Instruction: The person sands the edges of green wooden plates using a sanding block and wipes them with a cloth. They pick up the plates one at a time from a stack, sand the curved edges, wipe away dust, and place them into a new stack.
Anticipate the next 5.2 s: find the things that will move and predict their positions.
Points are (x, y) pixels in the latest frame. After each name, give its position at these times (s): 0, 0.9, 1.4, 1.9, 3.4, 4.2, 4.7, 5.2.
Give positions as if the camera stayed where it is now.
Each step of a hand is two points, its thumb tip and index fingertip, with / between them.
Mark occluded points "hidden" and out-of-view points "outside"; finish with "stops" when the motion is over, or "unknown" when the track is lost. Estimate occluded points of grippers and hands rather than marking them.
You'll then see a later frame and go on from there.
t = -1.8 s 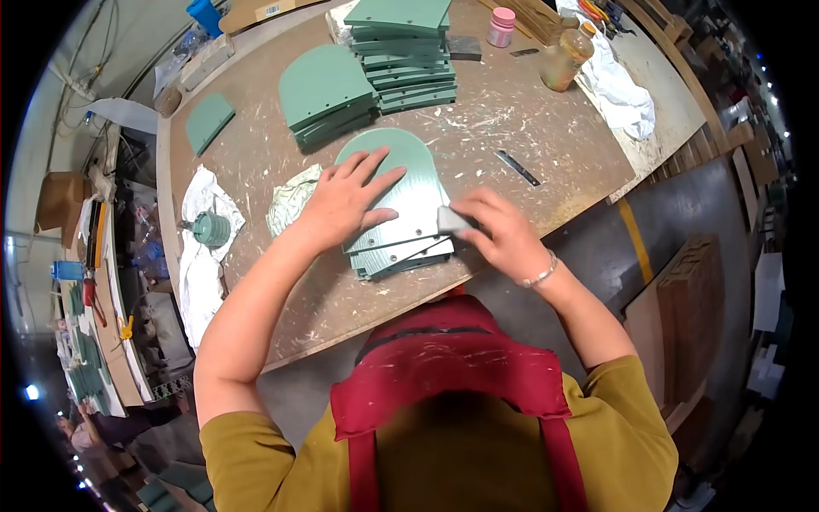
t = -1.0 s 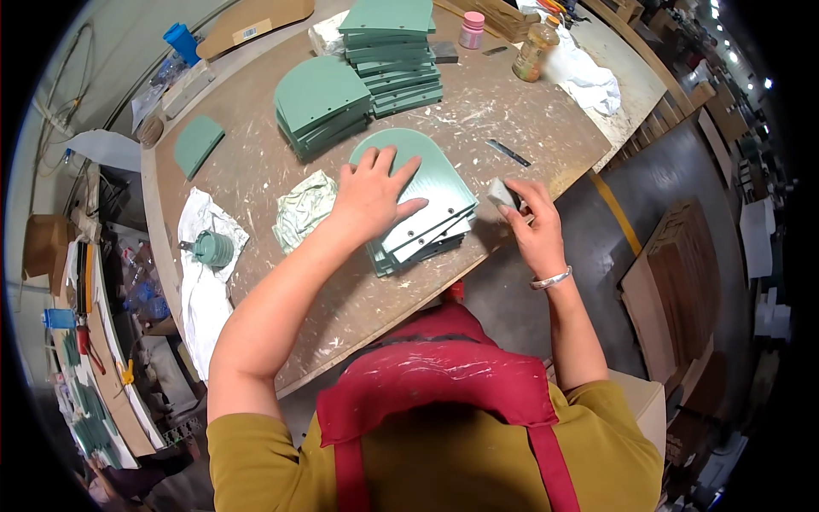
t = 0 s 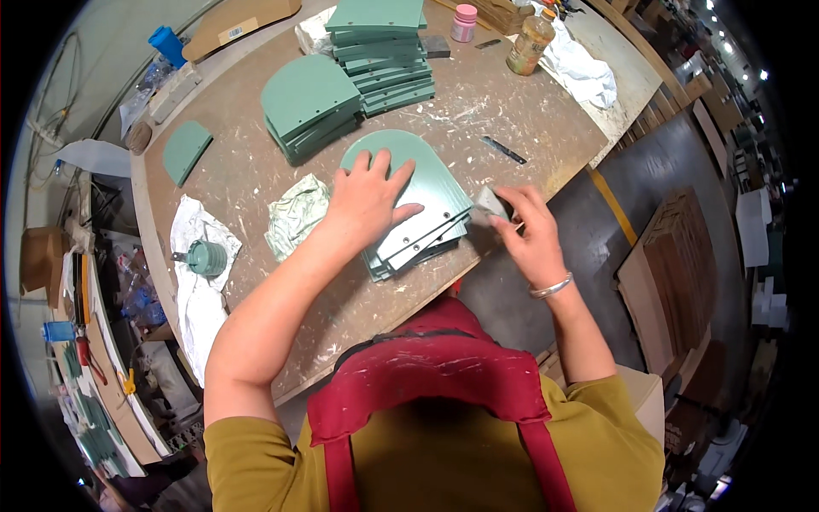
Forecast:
grey-green sanding block: (488, 207) (368, 295) (408, 252) (495, 202) (421, 158) (355, 193) (350, 205) (343, 192)
crumpled green-stained cloth: (296, 215) (296, 215) (296, 215) (296, 215) (394, 242) (396, 254) stops
left hand: (415, 210)/(408, 165) (420, 205)/(412, 162) (419, 206)/(412, 162) (383, 180)/(380, 150) (369, 262)/(377, 235) (406, 282)/(407, 247) stops
right hand: (494, 222)/(495, 195) (376, 315)/(371, 284) (418, 269)/(415, 240) (493, 218)/(500, 189) (431, 157)/(421, 150) (374, 191)/(350, 183) (365, 200)/(350, 202) (363, 192)/(353, 190)

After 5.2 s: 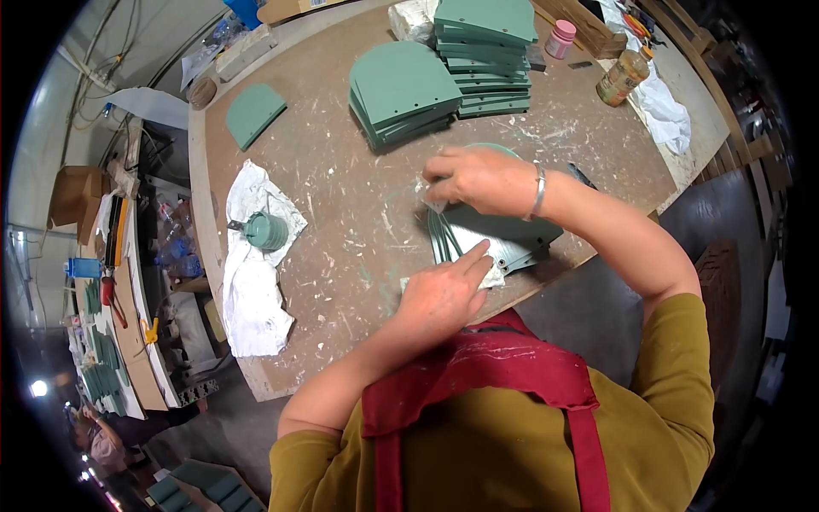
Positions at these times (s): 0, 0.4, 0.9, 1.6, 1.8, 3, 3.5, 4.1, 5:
grey-green sanding block: (433, 196) (432, 173) (499, 184) (477, 229) (471, 233) (463, 242) (455, 244) (450, 241) (446, 238)
crumpled green-stained cloth: (476, 269) (475, 268) (433, 214) (428, 157) (445, 148) (509, 126) (517, 126) (546, 160) (541, 141)
left hand: (476, 294)/(484, 261) (478, 293)/(484, 261) (441, 217)/(429, 179) (442, 152)/(431, 144) (453, 141)/(439, 144) (509, 131)/(489, 131) (518, 139)/(503, 130) (540, 163)/(531, 150) (536, 139)/(523, 130)
right hand: (454, 200)/(443, 196) (457, 177)/(440, 171) (514, 194)/(502, 171) (488, 243)/(475, 221) (480, 246)/(470, 223) (469, 256)/(460, 232) (464, 260)/(455, 233) (456, 260)/(448, 234) (450, 254)/(445, 226)

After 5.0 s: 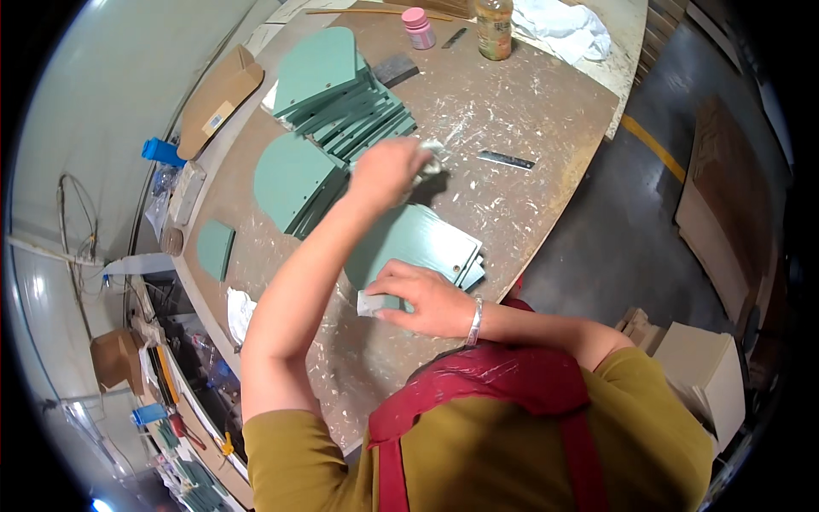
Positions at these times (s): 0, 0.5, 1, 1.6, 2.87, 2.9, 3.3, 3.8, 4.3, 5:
grey-green sanding block: (374, 303) (409, 246) (395, 237) (431, 230) (357, 251) (356, 254) (359, 258) (365, 257) (362, 234) (366, 252)
crumpled green-stained cloth: (430, 159) (321, 302) (348, 266) (343, 305) stops
green arched wooden plate: (411, 260) (394, 270) (394, 270) (396, 267) (425, 260) stops
left hand: (427, 159)/(414, 155) (306, 288)/(305, 284) (338, 252)/(332, 251) (402, 302)/(394, 305) (479, 280)/(449, 249) stops
right hand: (383, 316)/(369, 294) (420, 253)/(405, 235) (406, 241)/(396, 225) (445, 222)/(424, 218) (369, 255)/(356, 244) (367, 255)/(355, 244) (372, 256)/(362, 248) (376, 259)/(365, 249) (366, 234)/(361, 231) (379, 251)/(365, 247)

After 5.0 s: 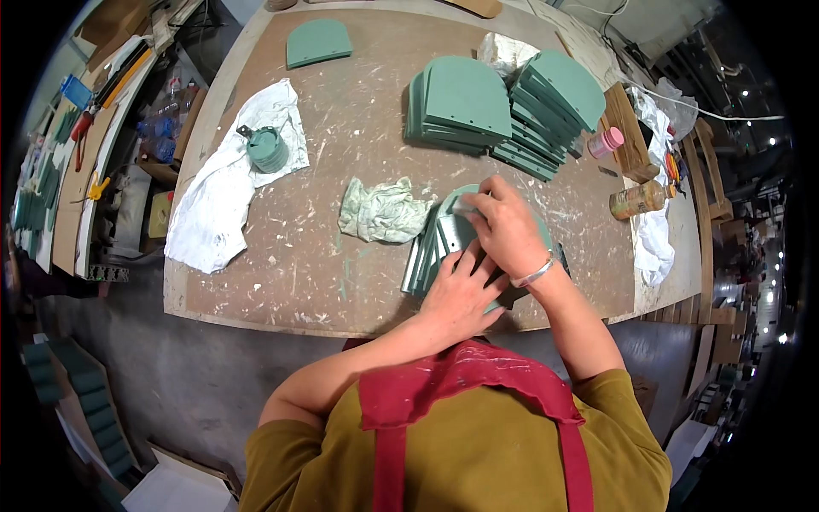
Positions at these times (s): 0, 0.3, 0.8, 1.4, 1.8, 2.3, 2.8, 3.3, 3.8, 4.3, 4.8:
grey-green sanding block: (465, 206) (461, 206) (450, 208) (450, 210) (470, 205) (493, 199) (515, 199) (514, 201) (520, 200) (550, 200) (534, 195)
left hand: (499, 310)/(507, 274) (496, 310)/(504, 274) (494, 311)/(502, 276) (490, 311)/(498, 276) (492, 308)/(500, 275) (486, 309)/(498, 272) (483, 308)/(496, 270) (484, 307)/(498, 270) (486, 307)/(500, 270) (491, 295)/(502, 254) (475, 288)/(493, 250)
right hand: (474, 217)/(469, 203) (470, 222)/(465, 204) (461, 222)/(456, 204) (462, 222)/(460, 205) (476, 217)/(477, 202) (496, 207)/(503, 198) (517, 205)/(525, 200) (515, 205)/(523, 202) (520, 205)/(526, 206) (544, 209)/(552, 194) (541, 205)/(534, 181)

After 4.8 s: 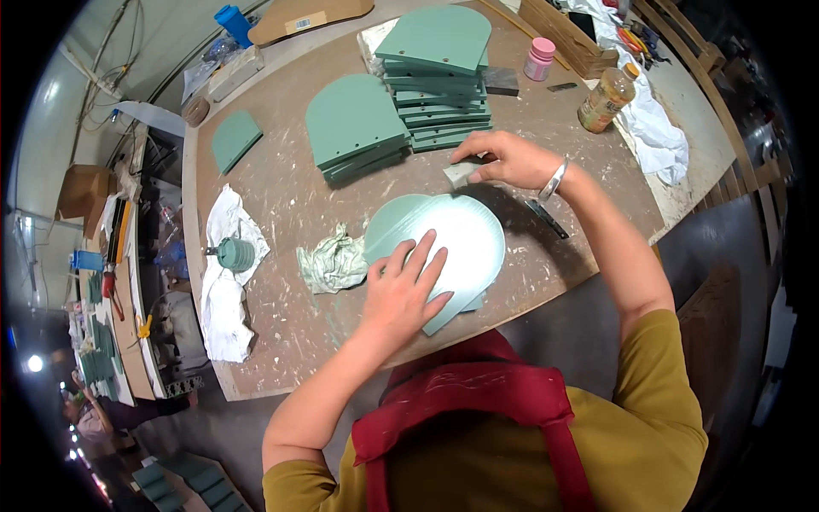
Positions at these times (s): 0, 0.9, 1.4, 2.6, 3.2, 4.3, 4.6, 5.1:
grey-green sanding block: (459, 174) (458, 188) (445, 189) (478, 191) (505, 223) (509, 214) (516, 239) (510, 265)
right hand: (472, 180)/(453, 159) (475, 191)/(445, 185) (456, 195)/(429, 187) (493, 195)/(467, 184) (517, 234)/(502, 211) (525, 225)/(510, 200) (531, 251)/(514, 228) (523, 280)/(512, 251)

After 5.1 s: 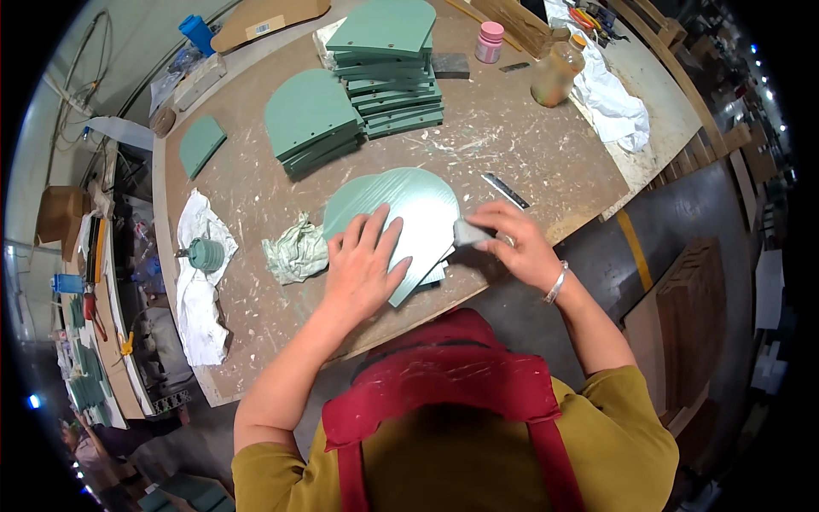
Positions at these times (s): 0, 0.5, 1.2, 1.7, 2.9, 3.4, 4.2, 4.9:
grey-green sanding block: (470, 234) (456, 251) (397, 313) (439, 273) (473, 213) (490, 200) (459, 179) (440, 160)
left hand: (403, 263)/(394, 222) (404, 247)/(411, 208) (408, 243)/(419, 207) (405, 245)/(418, 207) (399, 252)/(415, 213) (401, 252)/(416, 214) (405, 253)/(419, 213) (406, 237)/(397, 196)
right hand: (485, 248)/(470, 220) (458, 269)/(458, 242) (406, 329)/(400, 306) (450, 292)/(438, 271) (489, 234)/(472, 215) (499, 217)/(488, 195) (467, 190)/(462, 174) (447, 171)/(444, 149)

